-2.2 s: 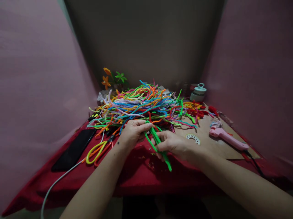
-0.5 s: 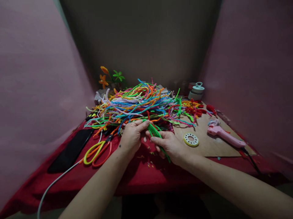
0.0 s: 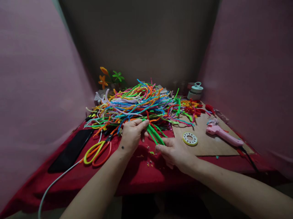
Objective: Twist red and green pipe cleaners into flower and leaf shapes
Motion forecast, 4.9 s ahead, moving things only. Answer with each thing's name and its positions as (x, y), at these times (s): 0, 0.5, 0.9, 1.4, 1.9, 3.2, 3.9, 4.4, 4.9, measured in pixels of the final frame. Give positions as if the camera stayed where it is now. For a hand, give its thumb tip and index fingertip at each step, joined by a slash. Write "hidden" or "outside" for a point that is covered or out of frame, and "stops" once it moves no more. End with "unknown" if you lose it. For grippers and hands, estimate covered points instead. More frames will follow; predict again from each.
green pipe cleaner leaf: (156, 136) (157, 143) (157, 143) (160, 142) (158, 143) (152, 136) (152, 134) stops
left hand: (152, 122)/(148, 130) (153, 124)/(149, 131) (153, 124)/(147, 132) (153, 124)/(152, 128) (149, 123)/(147, 128) (146, 120)/(143, 125) (146, 119)/(144, 124) (153, 124)/(152, 127) (147, 118)/(143, 124)
right hand: (155, 146)/(156, 150) (156, 146)/(151, 146) (152, 135)/(148, 140) (150, 135)/(151, 137) (151, 141)/(150, 144) (149, 139)/(146, 140) (148, 134)/(148, 138) stops

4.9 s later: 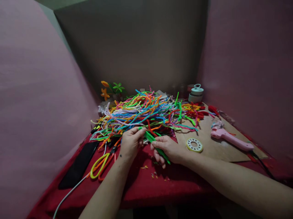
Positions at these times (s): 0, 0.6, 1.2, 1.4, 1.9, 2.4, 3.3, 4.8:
green pipe cleaner leaf: (154, 142) (150, 139) (151, 136) (152, 138) (151, 138) (150, 137) (148, 136) hidden
left hand: (147, 129)/(145, 134) (138, 126)/(137, 128) (149, 131)/(152, 131) (151, 131)/(147, 138) (151, 131)/(147, 139) (150, 131)/(147, 140) (141, 127)/(139, 130) (156, 144)/(156, 149)
right hand: (151, 144)/(152, 149) (152, 145)/(153, 151) (154, 143)/(154, 148) (153, 144)/(153, 149) (153, 145)/(152, 150) (153, 142)/(152, 148) (153, 142)/(154, 148) (157, 147)/(154, 147)

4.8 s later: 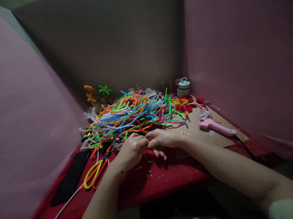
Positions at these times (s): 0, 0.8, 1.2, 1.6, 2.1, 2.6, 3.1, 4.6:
green pipe cleaner leaf: hidden (143, 136) (144, 138) (142, 133) (144, 133) (150, 145) (143, 134) (146, 139)
left hand: (147, 143)/(148, 148) (141, 138)/(142, 141) (143, 139)/(144, 142) (139, 138)/(141, 139) (140, 138)/(142, 139) (147, 146)/(149, 149) (141, 137)/(142, 137) (143, 143)/(145, 143)
right hand: (148, 147)/(145, 147) (149, 135)/(150, 137) (148, 137)/(150, 139) (148, 135)/(149, 137) (148, 136)/(149, 138) (149, 140)/(148, 141) (146, 138)/(144, 139) (148, 132)/(150, 134)

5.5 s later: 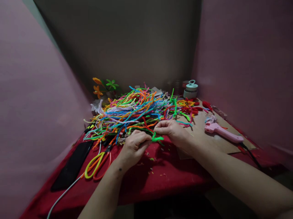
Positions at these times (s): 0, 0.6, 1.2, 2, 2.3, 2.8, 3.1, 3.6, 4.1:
green pipe cleaner leaf: (153, 139) (149, 131) (153, 138) (151, 140) (147, 133) (141, 121) (140, 128) (142, 133) (143, 135)
left hand: (150, 141)/(152, 143) (147, 133)/(148, 134) (149, 140)/(152, 142) (148, 139)/(150, 143) (148, 141)/(150, 145) (144, 135)/(145, 133) (148, 133)/(148, 137) (137, 128)/(137, 130) (136, 125)/(135, 131)
right hand: (154, 132)/(155, 132) (155, 138)/(152, 141) (156, 133)/(157, 135) (153, 140)/(154, 144) (153, 144)/(156, 150) (153, 130)/(153, 135) (149, 138)/(150, 144) (148, 142)/(150, 149) (147, 145)/(149, 153)

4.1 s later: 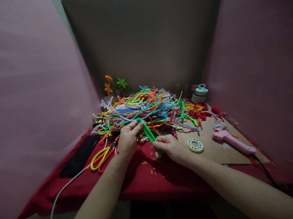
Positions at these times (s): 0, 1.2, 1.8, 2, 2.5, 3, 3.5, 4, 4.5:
green pipe cleaner leaf: (149, 134) (162, 124) (161, 128) (161, 128) (161, 129) (157, 132) (156, 133) stops
left hand: (144, 124)/(142, 129) (159, 139)/(155, 144) (159, 143)/(157, 148) (158, 144)/(157, 148) (158, 146)/(157, 149) (159, 128)/(157, 129) (160, 125)/(156, 130) (158, 124)/(153, 129) (153, 119)/(149, 125)
right hand: (153, 144)/(154, 152) (161, 133)/(157, 134) (158, 137)/(156, 140) (158, 138)/(156, 140) (157, 139)/(156, 141) (155, 143)/(157, 148) (154, 144)/(159, 150) (156, 142)/(161, 148) (157, 144)/(159, 149)

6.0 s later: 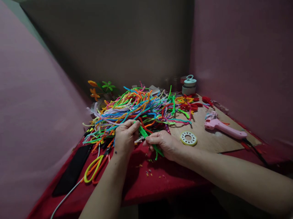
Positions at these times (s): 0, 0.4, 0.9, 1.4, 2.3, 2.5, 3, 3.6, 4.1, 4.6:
green pipe cleaner leaf: (146, 136) (145, 137) (145, 136) (148, 134) (154, 124) (154, 125) (150, 128) (146, 138) (150, 141) (152, 144)
left hand: (141, 122)/(139, 127) (140, 121)/(137, 128) (141, 125)/(140, 132) (151, 130)/(148, 135) (154, 139)/(151, 144) (153, 142)/(149, 147) (148, 131)/(148, 136) (144, 131)/(146, 130) (149, 133)/(148, 134) (150, 131)/(148, 134)
right hand: (145, 140)/(145, 146) (145, 143)/(143, 148) (147, 145)/(146, 147) (147, 141)/(151, 145) (151, 129)/(152, 133) (151, 129)/(152, 136) (148, 134)/(150, 138) (145, 145)/(146, 149) (146, 141)/(151, 145) (147, 139)/(150, 144)

